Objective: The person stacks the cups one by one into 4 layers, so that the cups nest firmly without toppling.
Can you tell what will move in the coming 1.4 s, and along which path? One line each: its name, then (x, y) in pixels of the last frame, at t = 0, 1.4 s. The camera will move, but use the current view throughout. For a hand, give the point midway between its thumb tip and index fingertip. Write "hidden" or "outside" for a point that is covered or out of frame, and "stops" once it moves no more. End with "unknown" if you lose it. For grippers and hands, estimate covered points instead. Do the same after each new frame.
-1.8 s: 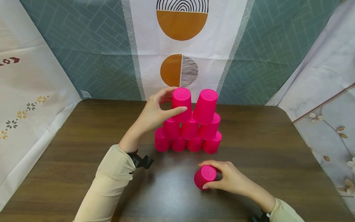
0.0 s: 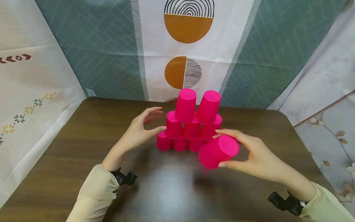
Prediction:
pink plastic cup: (219, 152) (207, 77)
left hand: (162, 119) (154, 163)
right hand: (217, 150) (207, 67)

